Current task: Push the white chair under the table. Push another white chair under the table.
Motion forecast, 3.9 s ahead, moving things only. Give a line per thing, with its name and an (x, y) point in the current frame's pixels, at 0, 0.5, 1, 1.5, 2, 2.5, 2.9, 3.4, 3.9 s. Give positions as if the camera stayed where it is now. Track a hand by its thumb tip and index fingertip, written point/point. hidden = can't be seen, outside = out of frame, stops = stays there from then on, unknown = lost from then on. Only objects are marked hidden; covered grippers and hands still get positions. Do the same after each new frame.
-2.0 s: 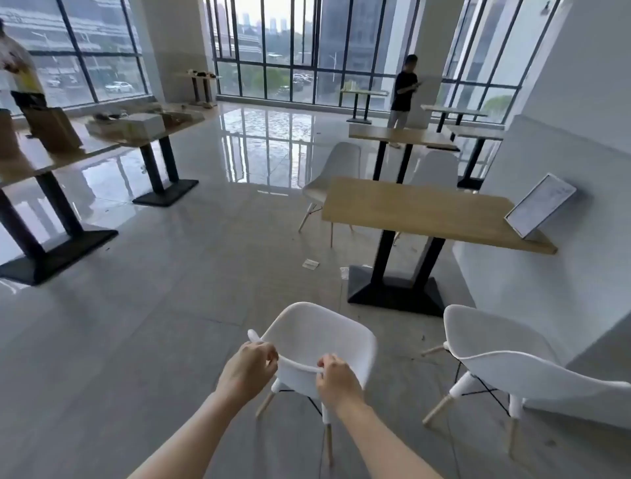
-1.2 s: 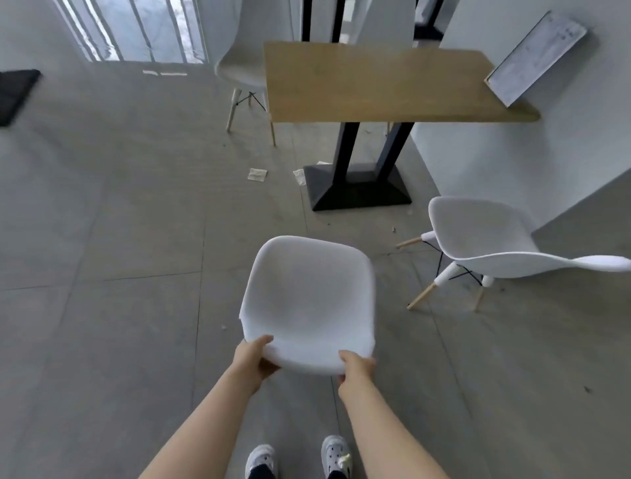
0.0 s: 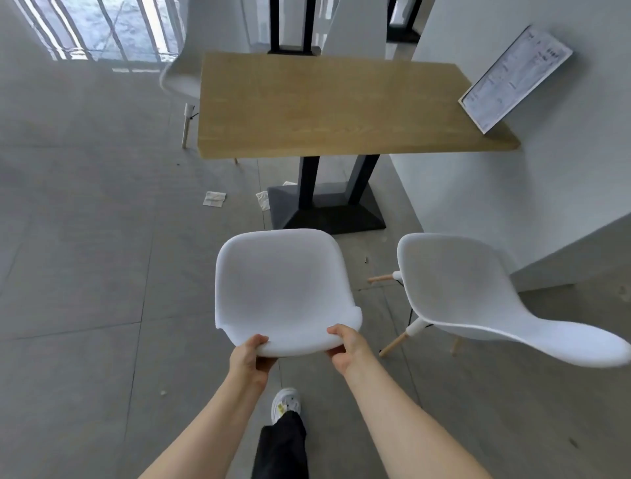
white plastic chair with wooden legs: (286, 293) (293, 247) (291, 229) (287, 227) (293, 222) stops
white plastic chair with wooden legs: (473, 294) (473, 294) (473, 294) (473, 294) (473, 294) (468, 290) (468, 292) (463, 294) (446, 250)
left hand: (270, 340)/(265, 331) (288, 262)/(282, 255) (286, 231)/(282, 225) (281, 231)/(276, 233) (399, 291)/(403, 291) (536, 347)/(546, 351) (587, 349)/(563, 346) (581, 328)/(560, 323) (545, 263)/(529, 259)
right hand: (324, 334)/(327, 321) (333, 258)/(335, 249) (329, 230)/(331, 224) (343, 232)/(339, 227) (448, 292)/(439, 280) outside/(620, 339) outside/(617, 346) (609, 327)/(592, 319) (572, 261)/(572, 256)

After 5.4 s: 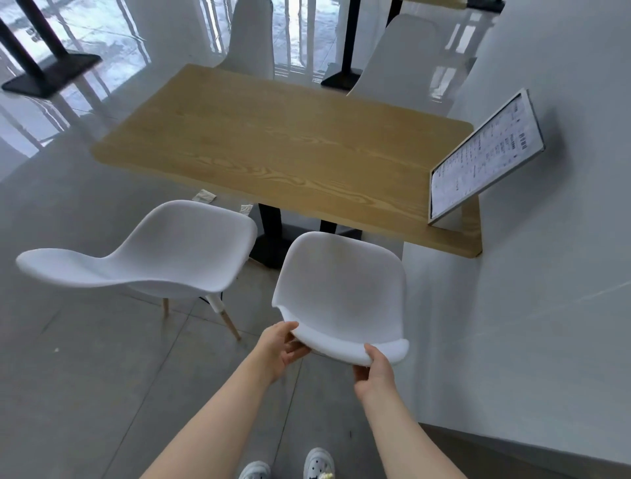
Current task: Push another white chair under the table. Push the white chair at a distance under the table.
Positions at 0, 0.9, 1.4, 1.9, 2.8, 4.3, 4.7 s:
white plastic chair with wooden legs: (341, 298) (336, 269) stops
left hand: (299, 326)/(304, 323) (45, 271)/(64, 279) outside outside outside outside outside
right hand: (361, 343)/(365, 343) (213, 286)/(214, 285) (60, 206)/(65, 207) (19, 159)/(19, 157) (58, 26)/(53, 21) outside outside

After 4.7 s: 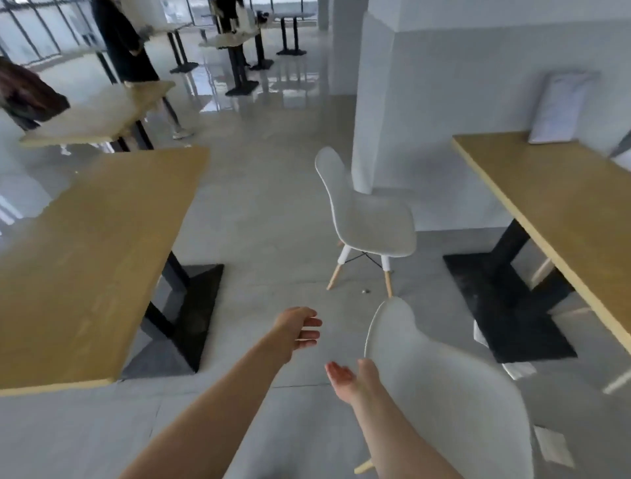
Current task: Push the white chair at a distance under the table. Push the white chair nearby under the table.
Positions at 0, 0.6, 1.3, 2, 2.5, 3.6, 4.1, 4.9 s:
white plastic chair with wooden legs: (454, 395) (433, 410) (420, 384) (448, 318) (471, 315) stops
left hand: (310, 317)/(316, 318) (379, 290)/(380, 292) (383, 300)/(388, 301) (412, 257)/(417, 257) (440, 252)/(443, 253) (330, 150)/(331, 153) (328, 147)/(327, 151) (339, 157)/(343, 161)
right hand: (357, 355)/(343, 363) (374, 355)/(378, 363) (369, 342)/(375, 346) (423, 289)/(430, 290) (456, 287)/(465, 288) (329, 186)/(329, 185) (326, 163)/(330, 174) (337, 165)/(342, 175)

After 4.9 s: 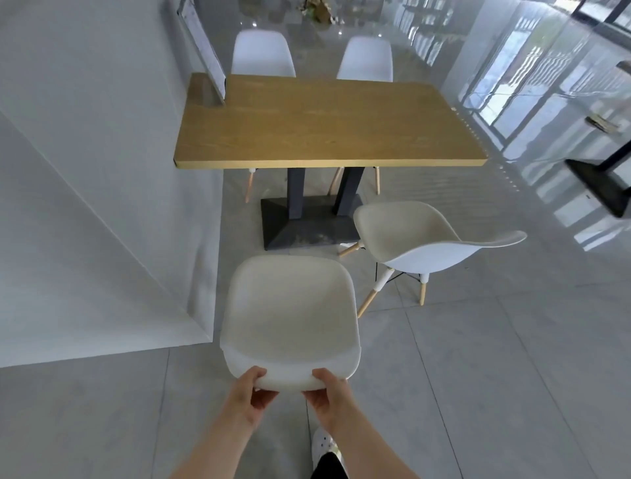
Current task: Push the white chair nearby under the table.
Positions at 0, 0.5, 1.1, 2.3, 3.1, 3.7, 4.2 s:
white plastic chair with wooden legs: (422, 240) (422, 240) (422, 240) (424, 238) (417, 228) (418, 232) (410, 216)
white plastic chair with wooden legs: (290, 321) (299, 275) (296, 235) (307, 216) (321, 210) (323, 208) (323, 203)
left hand: (269, 373)/(267, 365) (298, 298)/(293, 291) (293, 242)/(288, 235) (337, 220)/(341, 219) (342, 222)/(345, 224) (342, 225)/(339, 227) (342, 227)/(349, 231)
right hand: (308, 377)/(314, 363) (332, 297)/(332, 291) (323, 242)/(324, 238) (487, 226)/(478, 229) (448, 216)/(451, 210) (442, 221)/(442, 222) (449, 225)/(455, 226)

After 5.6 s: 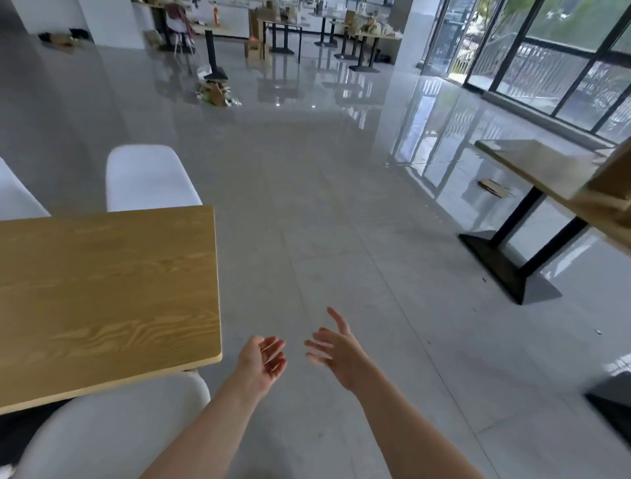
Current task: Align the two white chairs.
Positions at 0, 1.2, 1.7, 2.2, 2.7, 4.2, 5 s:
white plastic chair with wooden legs: (150, 180) (150, 180) (150, 180) (150, 180) (150, 180) (129, 176) (119, 180)
white plastic chair with wooden legs: (17, 196) (17, 196) (17, 196) (17, 196) (17, 196) outside outside
left hand: (266, 343)/(279, 342) (221, 150)/(224, 149) (186, 133)/(187, 130) (147, 128)/(146, 124) (122, 136)/(118, 133) (115, 148)/(108, 141) (103, 154)/(95, 144)
right hand: (314, 342)/(323, 314) (245, 139)/(241, 138) (198, 117)/(194, 114) (143, 104)/(139, 99) (86, 110)/(81, 108) outside outside

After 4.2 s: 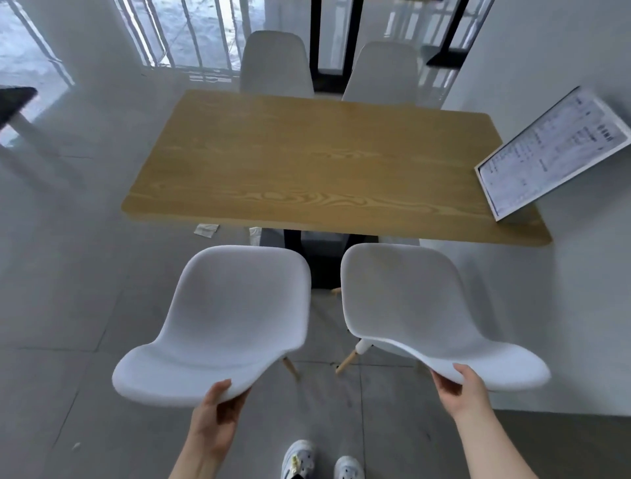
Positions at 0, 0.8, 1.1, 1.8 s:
white plastic chair with wooden legs: (229, 324) (245, 314) (245, 311) (253, 310)
left hand: (233, 381)/(236, 370) (259, 362)/(261, 355) (257, 359)/(257, 353) (242, 371)/(240, 368)
right hand: (450, 361)/(449, 358) (433, 364)/(432, 358) (433, 383)/(431, 377) (445, 380)/(448, 380)

